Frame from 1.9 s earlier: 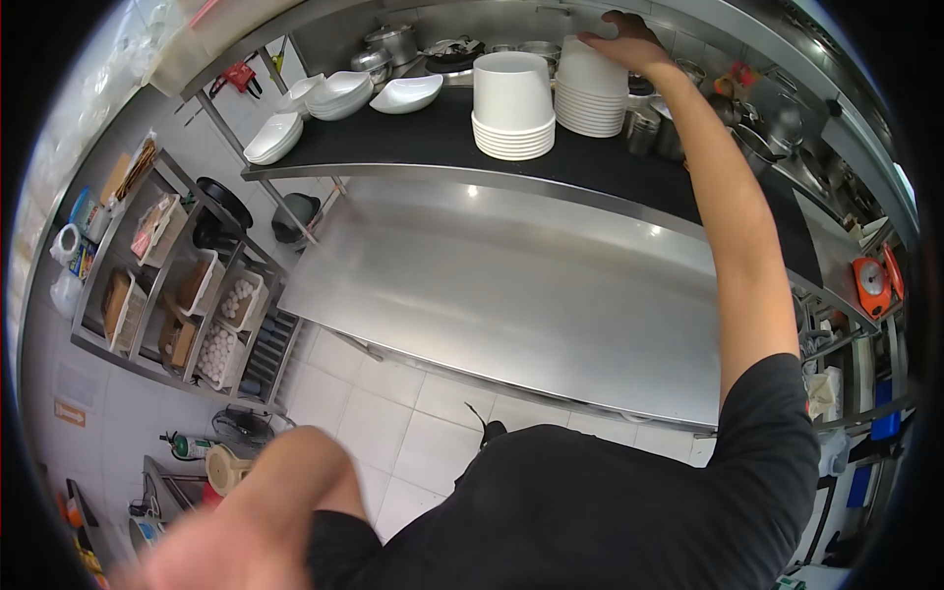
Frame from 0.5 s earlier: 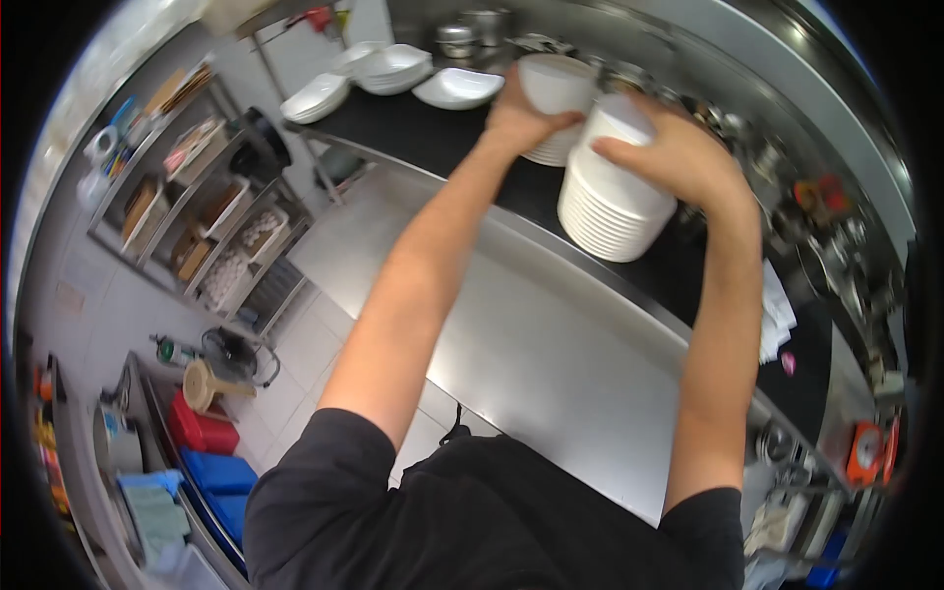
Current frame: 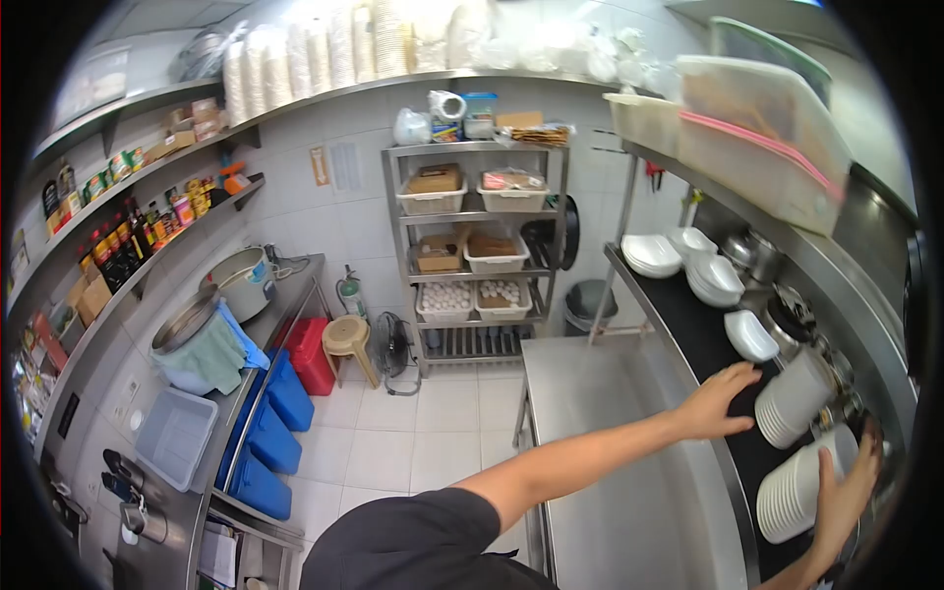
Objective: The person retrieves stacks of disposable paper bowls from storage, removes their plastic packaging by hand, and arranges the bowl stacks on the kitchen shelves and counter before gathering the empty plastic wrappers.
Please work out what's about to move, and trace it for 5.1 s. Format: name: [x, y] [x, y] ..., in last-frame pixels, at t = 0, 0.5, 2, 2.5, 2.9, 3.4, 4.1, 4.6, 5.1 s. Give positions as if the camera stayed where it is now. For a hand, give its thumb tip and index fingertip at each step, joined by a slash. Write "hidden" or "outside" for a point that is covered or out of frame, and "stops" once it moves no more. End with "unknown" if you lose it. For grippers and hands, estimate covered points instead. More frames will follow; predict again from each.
tall stack of white paper bowls: [391, 37] [391, 37] [379, 49] [377, 43] [376, 65] [385, 175] [644, 402] [698, 440] [713, 451]
clear plastic wrapper: [391, 37] [391, 37] [379, 49] [378, 42] [378, 64] [381, 170] [604, 400] [687, 441] [687, 470]
left hand: [742, 426]/[753, 371] [420, 336]/[424, 327] [361, 93]/[352, 82] [366, 92]/[355, 78] [349, 91]/[348, 75] [350, 130]/[370, 121] [571, 418]/[579, 442] [626, 450]/[634, 458] [686, 441]/[727, 398]
right hand: [838, 457]/[868, 428] [490, 263]/[506, 238] [376, 63]/[390, 57] [379, 43]/[385, 40] [374, 54]/[381, 52] [420, 210]/[422, 210] [558, 295]/[566, 297] [626, 392]/[638, 383] [694, 447]/[721, 431]

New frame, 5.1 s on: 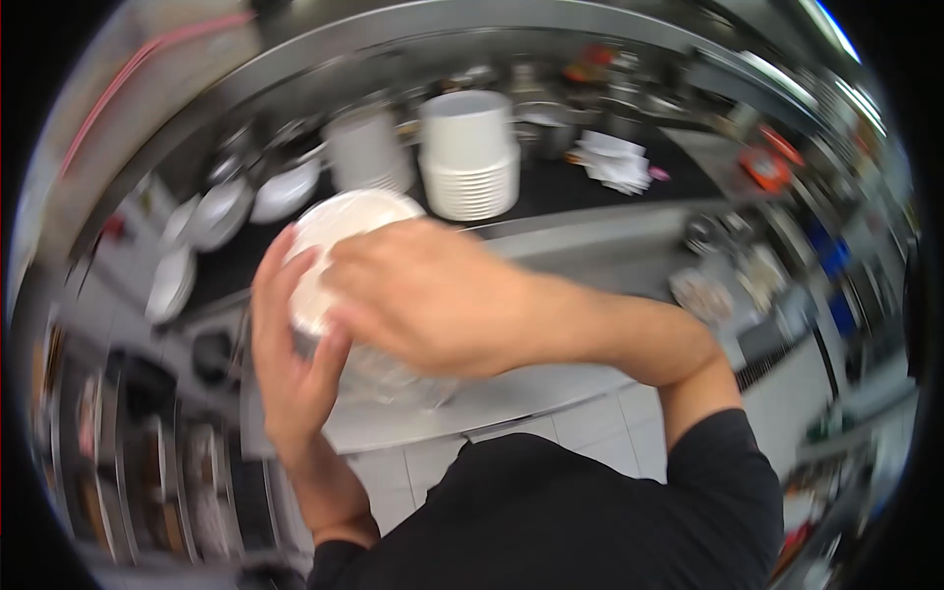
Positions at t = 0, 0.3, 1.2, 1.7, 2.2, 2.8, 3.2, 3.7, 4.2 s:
tall stack of white paper bowls: [369, 295] [363, 306] [369, 306] [369, 306] [376, 278] [392, 296] [376, 315] [376, 308] [373, 319]
clear plastic wrapper: [383, 347] [376, 331] [360, 297] [378, 318] [406, 336] [427, 376] [421, 395] stops
left hand: [346, 334]/[309, 259] [329, 305]/[313, 274] [337, 223]/[320, 201] [314, 211]/[316, 203] [355, 300]/[267, 219] [432, 394]/[374, 347] [430, 413]/[392, 369] [408, 381]/[326, 288] [412, 392]/[367, 317]
right hand: [356, 323]/[347, 276] [377, 248]/[368, 241] [350, 201]/[352, 176] [339, 213]/[332, 193] [364, 259]/[381, 168] [429, 394]/[425, 324] [446, 397]/[436, 340] [409, 364]/[403, 227] [418, 377]/[399, 250]

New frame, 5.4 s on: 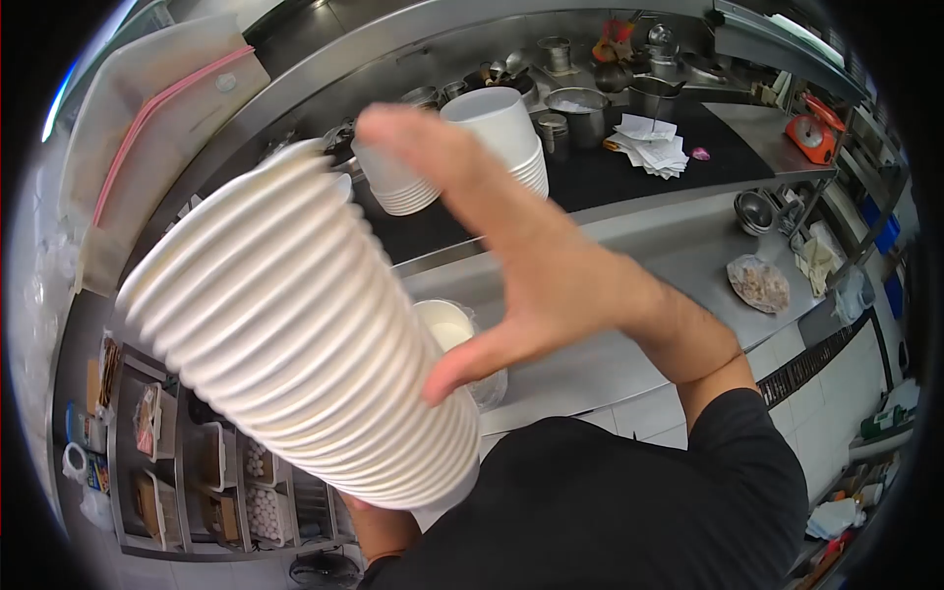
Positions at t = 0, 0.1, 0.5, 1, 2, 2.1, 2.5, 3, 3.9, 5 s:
short stack of white paper bowls: [499, 136] [499, 136] [499, 136] [502, 162] [400, 213] [392, 213] [375, 204] stops
medium stack of white paper bowls: [317, 339] [405, 323] [603, 309] [700, 213] [543, 131] [527, 132] [510, 133] [482, 117] [475, 115] [475, 115]
left hand: [327, 447]/[357, 358] [318, 430]/[374, 359] [519, 261]/[564, 301] [539, 142]/[502, 84] [389, 167]/[374, 166] [375, 174]/[364, 168] [520, 187]/[440, 112] [460, 219]/[425, 177] [376, 347]/[327, 291] [462, 387]/[412, 345]
right hand: [438, 391]/[384, 138] [495, 366]/[440, 119] [671, 312]/[633, 299] [703, 271]/[681, 251] [610, 200]/[580, 181] [599, 197]/[571, 185] [561, 209]/[586, 200] [483, 169]/[530, 109] [453, 350]/[432, 295] [475, 364]/[453, 336]

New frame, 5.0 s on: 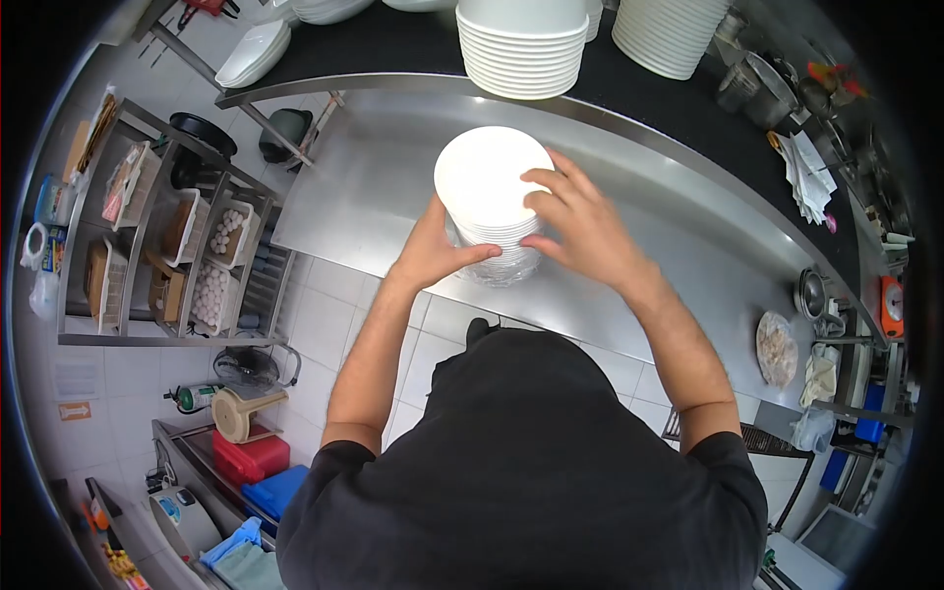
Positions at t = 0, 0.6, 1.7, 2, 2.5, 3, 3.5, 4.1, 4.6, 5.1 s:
short stack of white paper bowls: [522, 38] [522, 38] [522, 38] [529, 19] [552, 64] [599, 105] [572, 89] [541, 63] [540, 52] [546, 50]
small stack of white paper bowls: [493, 186] [500, 176] [764, 236] [811, 104] outside outside outside outside outside outside
left hand: [498, 259]/[463, 180] [470, 253]/[455, 153] [520, 9]/outside [524, 6]/outside [578, 97]/outside [574, 73]/outside [565, 56]/outside [540, 59]/outside outside [491, 29]/outside
right hand: [532, 245]/[530, 200] [546, 270]/[574, 179] [789, 262]/[763, 213] [821, 169]/[797, 115] [765, 66]/[712, 17] [693, 13]/[644, 36] [677, 42]/[667, 42] [572, 77]/[632, 31] outside [591, 10]/outside

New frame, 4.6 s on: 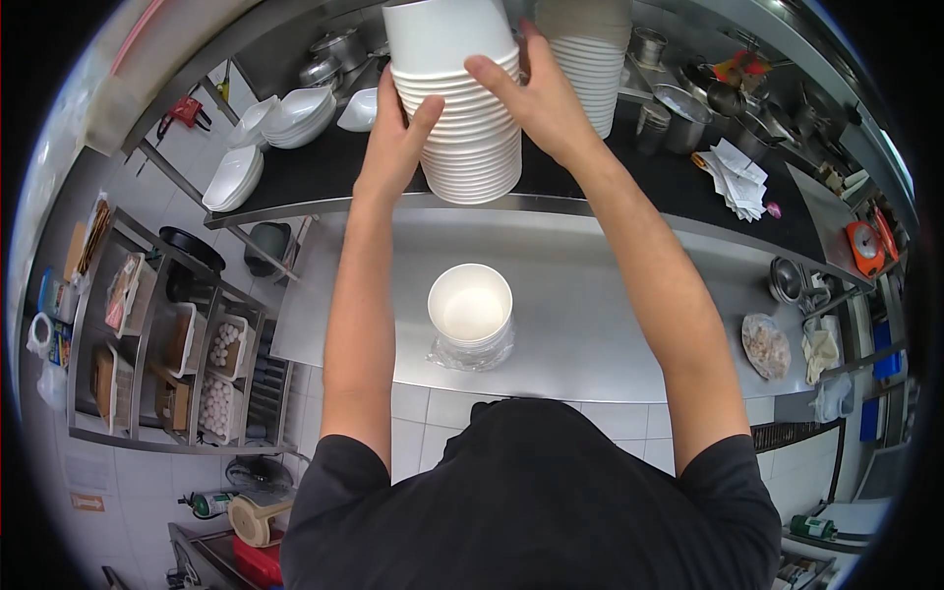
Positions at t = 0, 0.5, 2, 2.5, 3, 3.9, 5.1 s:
tall stack of white paper bowls: [472, 313] [472, 313] [583, 297] [616, 323] [552, 339] [513, 347] [539, 316]
clear plastic wrapper: [472, 351] [472, 351] [808, 307] [721, 300] [706, 291] [473, 263] [497, 246]
left hand: [439, 93]/[403, 62] [423, 157]/[379, 117] [794, 274]/[823, 219] [659, 323]/[665, 269] [606, 240]/[648, 237] [461, 286]/[479, 286] [491, 289]/[479, 274]
right hand: [465, 71]/[518, 36] [490, 128]/[521, 84] [657, 360]/[632, 339] [670, 348]/[647, 326] [639, 353]/[614, 340] [598, 333]/[574, 328] [618, 315]/[597, 306]

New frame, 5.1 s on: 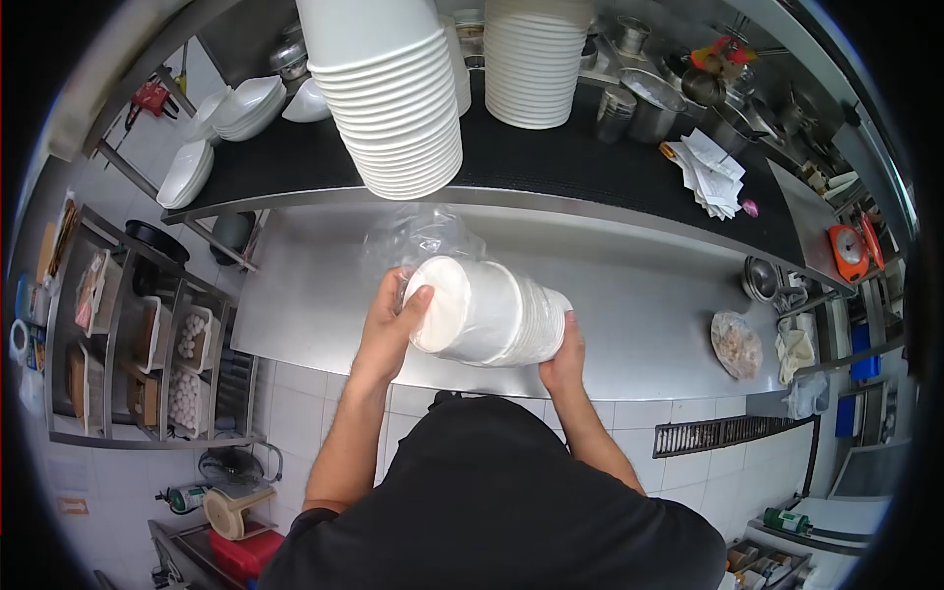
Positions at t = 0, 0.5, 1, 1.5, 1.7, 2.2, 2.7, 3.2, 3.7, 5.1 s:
short stack of white paper bowls: [407, 152] [407, 152] [407, 152] [407, 152] [407, 152] [407, 152] [407, 152] [507, 160] [545, 159] [545, 159]
tall stack of white paper bowls: [487, 313] [471, 344] [467, 345] [453, 337] [447, 337] [467, 359] [549, 331] [570, 336] [564, 335] [402, 100]
clear plastic wrapper: [420, 248] [454, 265] [388, 286] [411, 263] [410, 254] [354, 265] [341, 263] stops
small stack of white paper bowls: [378, 56] [378, 56] [378, 56] [378, 56] [378, 56] [378, 56] [378, 56] [505, 47] [562, 46] [562, 46]
left hand: [424, 290]/[417, 272] [409, 292]/[431, 282] [346, 279]/[339, 261] [332, 331]/[337, 283] [363, 315]/[370, 299] [318, 312]/[321, 316] [312, 241]/[278, 224] [517, 161]/[453, 81] [475, 94]/[394, 39] [381, 200]/[266, 108]
right hand: [571, 313]/[550, 304] [539, 330]/[507, 326] [535, 336]/[506, 330] [524, 318]/[495, 316] [524, 311]/[503, 308] [522, 327]/[492, 327] [582, 325]/[556, 312] [590, 337]/[571, 319] [583, 335]/[562, 318] [483, 173]/[441, 148]

